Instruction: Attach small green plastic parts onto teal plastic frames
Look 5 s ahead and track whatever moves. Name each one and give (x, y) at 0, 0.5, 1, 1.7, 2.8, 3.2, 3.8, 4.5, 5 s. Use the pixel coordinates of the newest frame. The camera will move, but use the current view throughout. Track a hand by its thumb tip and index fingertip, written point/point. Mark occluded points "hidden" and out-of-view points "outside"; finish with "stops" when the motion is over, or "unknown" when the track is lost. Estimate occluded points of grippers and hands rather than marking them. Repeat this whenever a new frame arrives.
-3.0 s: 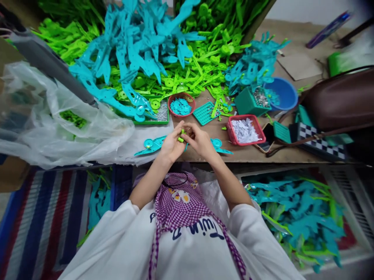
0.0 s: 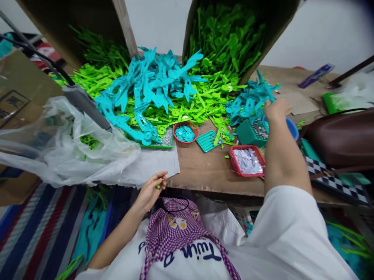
teal plastic frame: (122, 123) (122, 123) (132, 122) (184, 175) (182, 173) (180, 175) stops
small green plastic part: (158, 187) hidden hidden hidden (230, 173) (230, 168) (219, 170) (215, 167) (221, 170)
left hand: (165, 180)/(167, 174) (139, 134)/(133, 137) (137, 120)/(131, 125) (166, 181)/(170, 174) (206, 182)/(208, 175) (200, 184)/(203, 178) stops
right hand: (261, 95)/(273, 99) (191, 159)/(189, 155) (183, 177)/(179, 176) (197, 185)/(197, 183) (228, 173)/(227, 170) (227, 166)/(225, 165) (220, 166)/(218, 169) (213, 166)/(213, 168) unknown

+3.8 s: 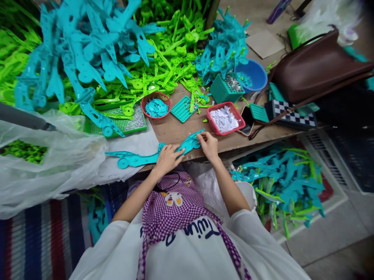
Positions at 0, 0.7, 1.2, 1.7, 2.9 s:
left hand: (183, 156)/(185, 151) (183, 156)/(185, 150) (183, 155)/(185, 150) (188, 154)/(190, 149) (134, 162)/(131, 162)

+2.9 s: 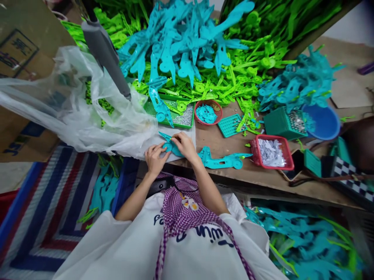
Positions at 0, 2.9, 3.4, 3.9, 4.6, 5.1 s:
teal plastic frame: (203, 158) (345, 62) (345, 62) (345, 62) hidden hidden
teal plastic frame: (155, 84) (155, 84) (157, 82) (191, 123) (196, 160) (196, 160)
handful of small green parts: hidden hidden (88, 89) (71, 100) (164, 154) (170, 133)
right hand: (172, 138)/(171, 139) (171, 128)/(169, 124) (172, 109)/(172, 107) (225, 150)/(222, 146) (184, 166)/(180, 160) (185, 138)/(182, 131)

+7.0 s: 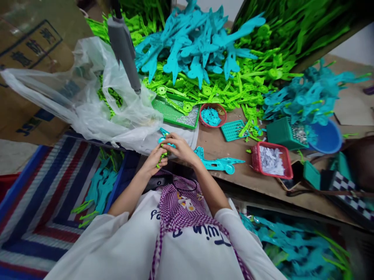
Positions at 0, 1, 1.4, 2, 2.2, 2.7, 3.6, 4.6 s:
teal plastic frame: (199, 157) (195, 154) (195, 154) (197, 154) (196, 153) (196, 155) (348, 71) hidden
handful of small green parts: (162, 158) (216, 140) (218, 142) (221, 144) (221, 143) (218, 142) (178, 162) (163, 163)
left hand: (170, 149)/(167, 145) (224, 141)/(221, 139) unknown
right hand: (163, 147)/(160, 147) (240, 160)/(238, 160) (238, 161)/(236, 161) (238, 162)/(234, 159) (235, 158)/(231, 156) (218, 169)/(222, 155) (341, 70)/(364, 63) (208, 67)/(218, 62)

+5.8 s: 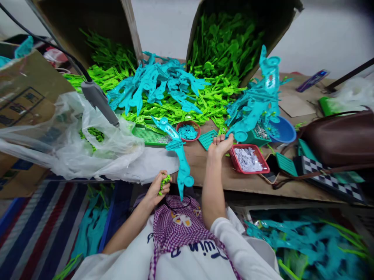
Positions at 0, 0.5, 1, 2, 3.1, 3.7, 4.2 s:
teal plastic frame: (259, 101) (214, 134) (185, 160) (202, 162) (183, 156) stops
handful of small green parts: (165, 184) (160, 186) (165, 197) (162, 188) (147, 193) (147, 201) (158, 196)
left hand: (168, 176)/(165, 175) (165, 178)/(161, 177) (171, 189)/(168, 188) (168, 184)/(165, 181) (152, 188)/(149, 184) (152, 194)/(149, 190) (161, 178)/(161, 183)
right hand: (232, 133)/(226, 138) (226, 181)/(226, 190) (186, 204)/(182, 203) (233, 198)/(231, 192) (177, 222)/(178, 223) (170, 215)/(169, 218) (157, 189)/(154, 184)

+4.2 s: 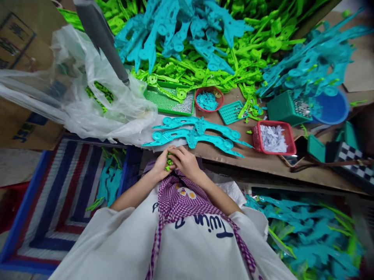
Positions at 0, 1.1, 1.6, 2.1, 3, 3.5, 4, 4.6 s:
handful of small green parts: (169, 163) (151, 131) (153, 131) (154, 132) (154, 132) (150, 128) (154, 129) (153, 124)
left hand: (174, 146)/(173, 151) (153, 118)/(151, 122) (155, 120)/(154, 124) (156, 120)/(154, 123) (156, 121)/(154, 124) (153, 117)/(152, 120) (153, 116)/(155, 115) (158, 110)/(157, 115)
right hand: (170, 156)/(166, 151) (166, 121)/(169, 123) (165, 122)/(168, 123) (163, 126)/(167, 128) (165, 129)/(165, 128) (157, 119)/(156, 117) (157, 116)/(155, 116) (160, 104)/(159, 107)

